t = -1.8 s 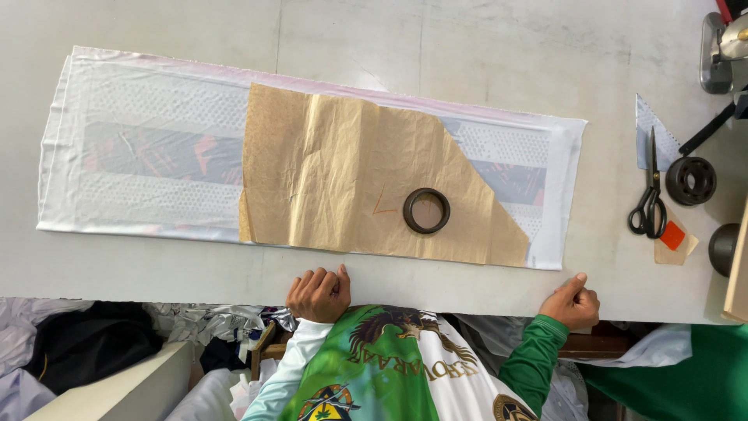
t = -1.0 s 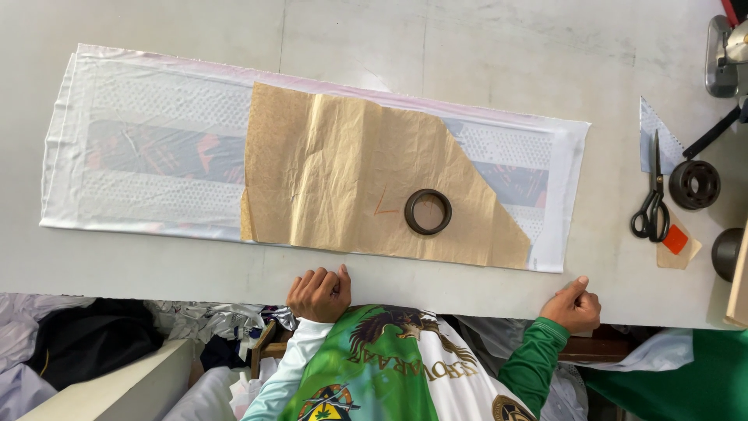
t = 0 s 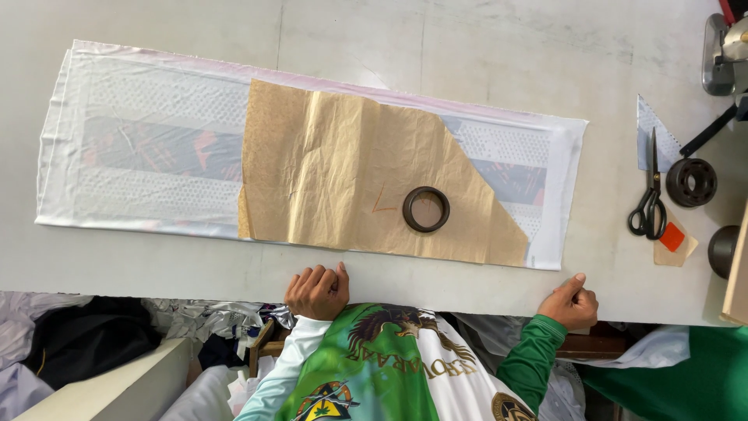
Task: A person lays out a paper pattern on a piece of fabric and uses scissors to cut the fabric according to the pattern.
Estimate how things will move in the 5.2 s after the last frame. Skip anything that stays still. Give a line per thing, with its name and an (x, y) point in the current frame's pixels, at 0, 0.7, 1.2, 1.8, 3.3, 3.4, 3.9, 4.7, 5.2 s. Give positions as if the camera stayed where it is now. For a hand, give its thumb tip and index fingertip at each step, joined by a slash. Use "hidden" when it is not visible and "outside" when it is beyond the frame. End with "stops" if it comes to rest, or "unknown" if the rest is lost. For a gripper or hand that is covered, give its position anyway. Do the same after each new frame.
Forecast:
left hand: (338, 265)/(332, 292) (339, 264)/(331, 292) (339, 264)/(333, 293) (340, 264)/(332, 293) (341, 264)/(333, 293) (340, 264)/(334, 293) (347, 264)/(339, 292) (503, 249)/(518, 246) (514, 260)/(524, 250)
right hand: (583, 272)/(557, 291) (582, 274)/(557, 292) (583, 274)/(557, 292) (583, 274)/(557, 293) (584, 274)/(558, 293) (584, 274)/(558, 293) (583, 278)/(567, 296) (591, 283)/(570, 305) (594, 285)/(576, 310)

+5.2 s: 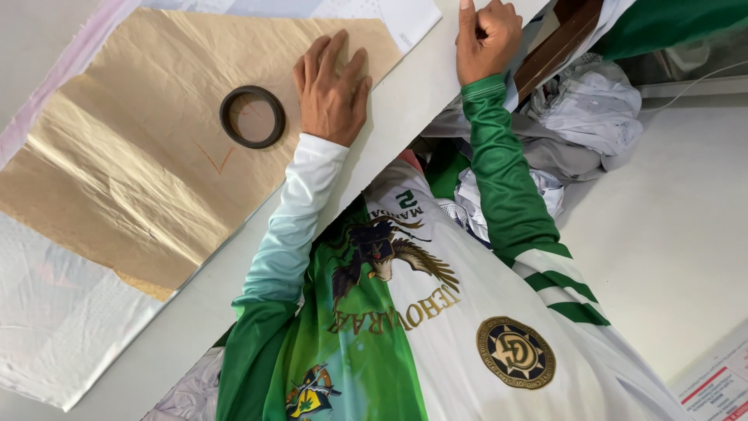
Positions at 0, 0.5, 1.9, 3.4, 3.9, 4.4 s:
left hand: (365, 76)/(361, 55) (368, 68)/(381, 52) (382, 64)/(385, 48) (379, 67)/(374, 32) (382, 59)/(380, 26) (380, 70)/(373, 35)
right hand: (468, 1)/(480, 46) (468, 0)/(482, 46) outside/(473, 30) (472, 31)/(473, 28) unknown

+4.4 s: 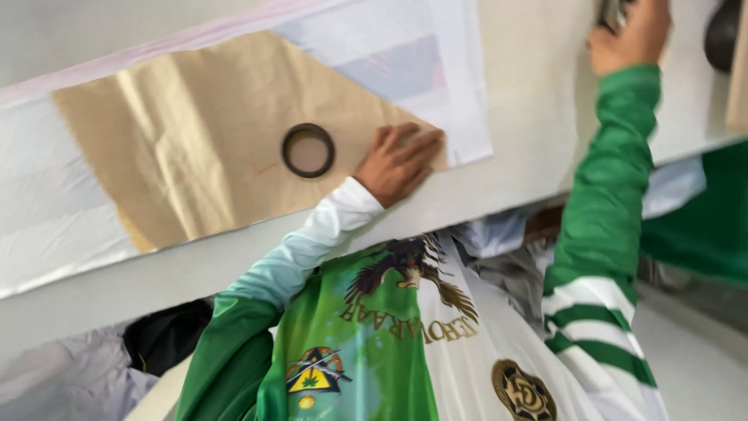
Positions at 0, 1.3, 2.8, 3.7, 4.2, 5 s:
black tailor's scissors: hidden (468, 226) (464, 218) (464, 209) (462, 206) (457, 201)
left hand: (431, 166)/(441, 140) (443, 161)/(450, 141) stops

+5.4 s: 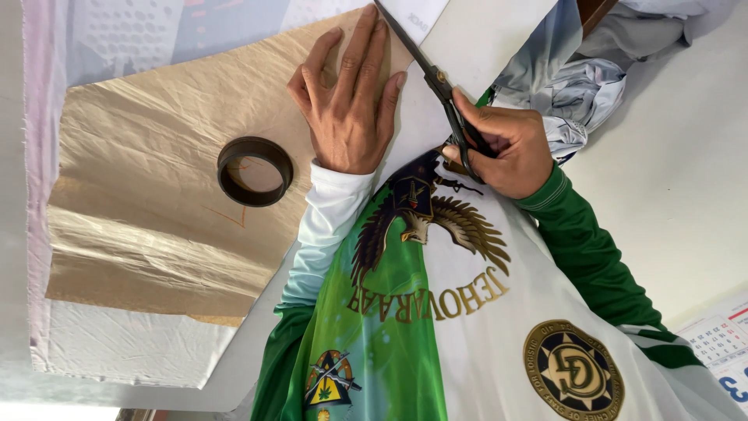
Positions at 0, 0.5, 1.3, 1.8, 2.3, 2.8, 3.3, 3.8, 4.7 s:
black tailor's scissors: (444, 91) (437, 96) (462, 95) (504, 24) outside outside outside outside outside
left hand: (399, 72)/(382, 24) (400, 69)/(382, 23) (401, 71)/(384, 27) (365, 85)/(364, 41) (391, 77)/(379, 47) (403, 71)/(380, 46) (401, 68)/(379, 44) (402, 66)/(379, 44) (396, 66)/(377, 47)
right hand: (444, 147)/(456, 88) (437, 153)/(450, 97) (481, 151)/(475, 93) (564, 61)/(523, 19) outside (561, 0)/outside outside (538, 5)/outside (518, 14)/outside

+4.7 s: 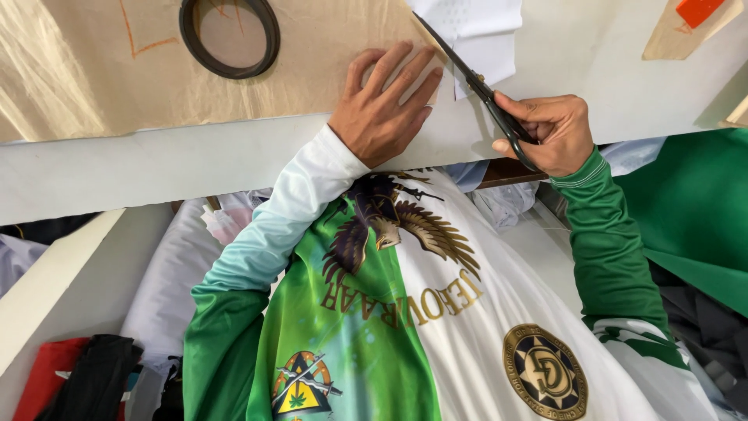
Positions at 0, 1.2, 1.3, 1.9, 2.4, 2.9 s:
black tailor's scissors: (483, 90) (468, 72) (468, 70) (463, 64) (459, 58) (452, 51)
left hand: (425, 97)/(434, 74) (400, 68)/(416, 54) (382, 47)/(397, 39) (393, 43)/outside stops
right hand: (492, 146)/(497, 94) (479, 124)/(481, 74) (481, 123)/(483, 74) (476, 119)/(478, 64) (469, 114)/(472, 59) (461, 104)/(463, 49)

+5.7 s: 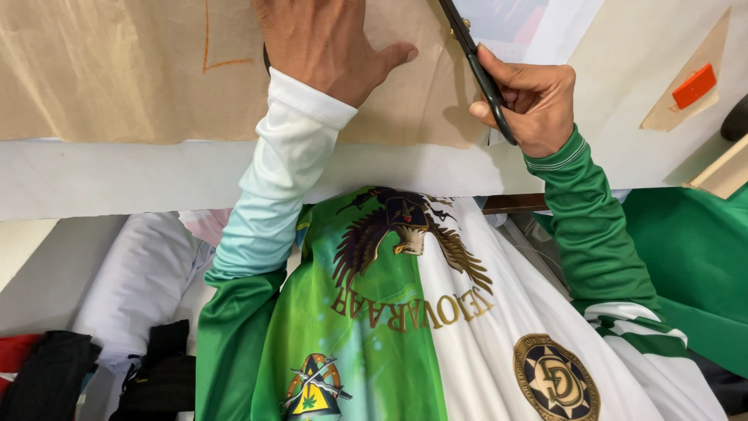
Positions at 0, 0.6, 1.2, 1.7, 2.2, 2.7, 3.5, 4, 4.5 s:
black tailor's scissors: (472, 53) (465, 39) (459, 25) (456, 17) (444, 3) outside outside outside outside
right hand: (470, 106)/(481, 49) (466, 98)/(477, 39) (458, 86)/(470, 22) (457, 80)/(468, 16) (442, 71)/(456, 4) (426, 56)/outside (406, 40)/outside (391, 12)/outside outside

